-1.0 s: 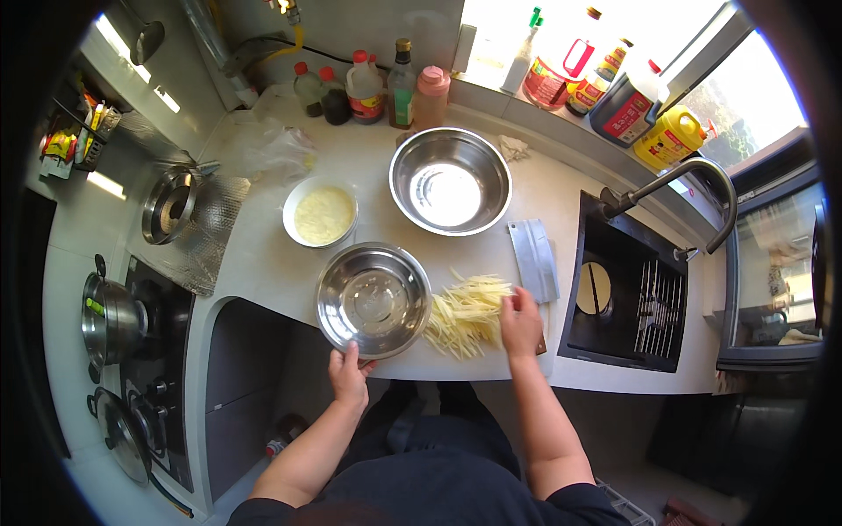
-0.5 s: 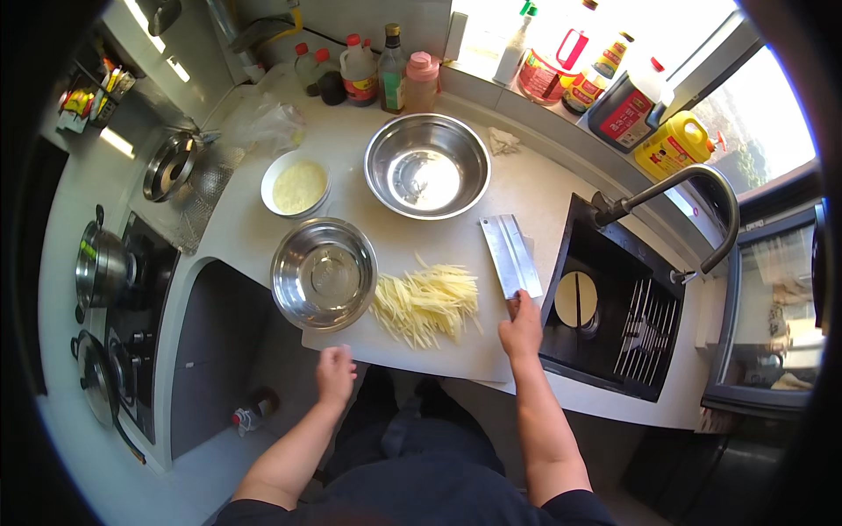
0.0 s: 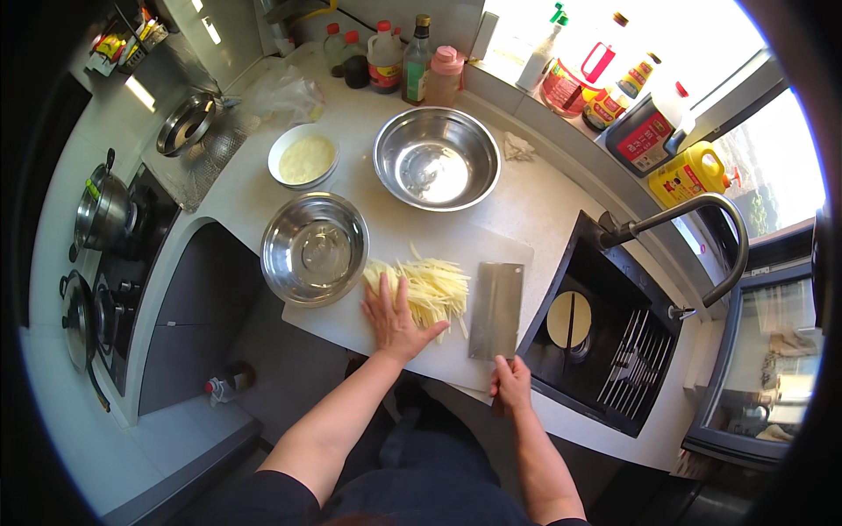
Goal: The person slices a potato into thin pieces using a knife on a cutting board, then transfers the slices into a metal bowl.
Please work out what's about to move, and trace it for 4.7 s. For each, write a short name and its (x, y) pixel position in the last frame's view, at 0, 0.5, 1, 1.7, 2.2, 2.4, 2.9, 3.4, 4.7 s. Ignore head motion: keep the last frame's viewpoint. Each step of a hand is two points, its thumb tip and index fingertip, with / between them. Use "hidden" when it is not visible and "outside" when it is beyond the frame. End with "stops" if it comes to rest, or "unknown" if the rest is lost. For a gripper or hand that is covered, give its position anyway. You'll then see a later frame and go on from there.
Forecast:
cleaver with wooden handle: (496, 316) (444, 352) (405, 345) (369, 292) (479, 277) (466, 264) (448, 278) (502, 312) (412, 308)
pile of potato strips: (424, 289) (422, 281) (374, 251) (323, 244) stops
small bunch of potato strips: hidden hidden hidden (405, 272) (405, 272) (405, 272) (423, 296) (414, 299) (400, 265)
left hand: (443, 324)/(401, 276) (456, 316)/(447, 287) (410, 293)/(395, 257) (335, 245)/(326, 220) (409, 330)/(399, 293) (411, 313)/(381, 277) (410, 297)/(384, 266) (413, 299)/(389, 266) (436, 304)/(410, 254)
right hand: (495, 357)/(495, 367) (446, 375)/(454, 386) (414, 368)/(420, 375) (400, 352)/(424, 366) (500, 327)/(510, 324) (493, 310)/(504, 308) (481, 321)/(492, 318) (505, 359)/(508, 364) (404, 364)/(412, 372)

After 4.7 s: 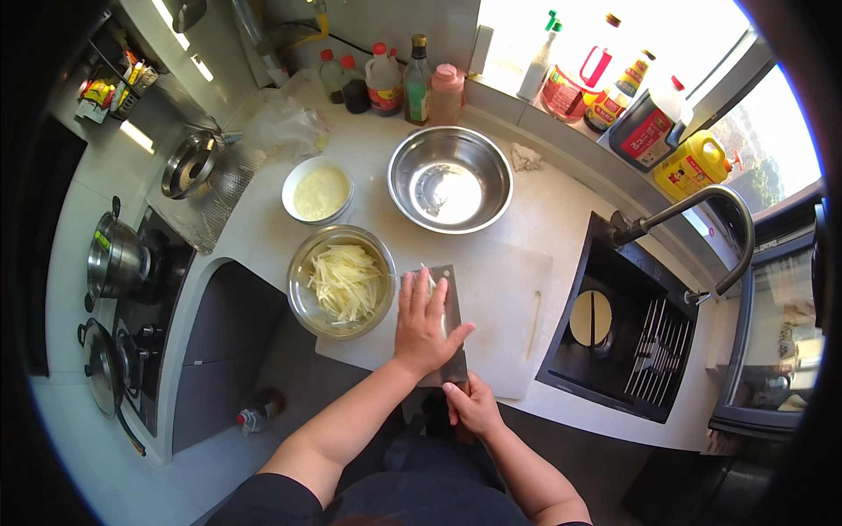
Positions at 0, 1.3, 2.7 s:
cleaver with wooden handle: (447, 331) (434, 295) (467, 289)
left hand: (468, 324)/(439, 280) (343, 253)/(342, 253) (266, 256)/(312, 234)
right hand: (443, 384)/(450, 390) (445, 356)/(454, 345) (328, 305)/(330, 303)

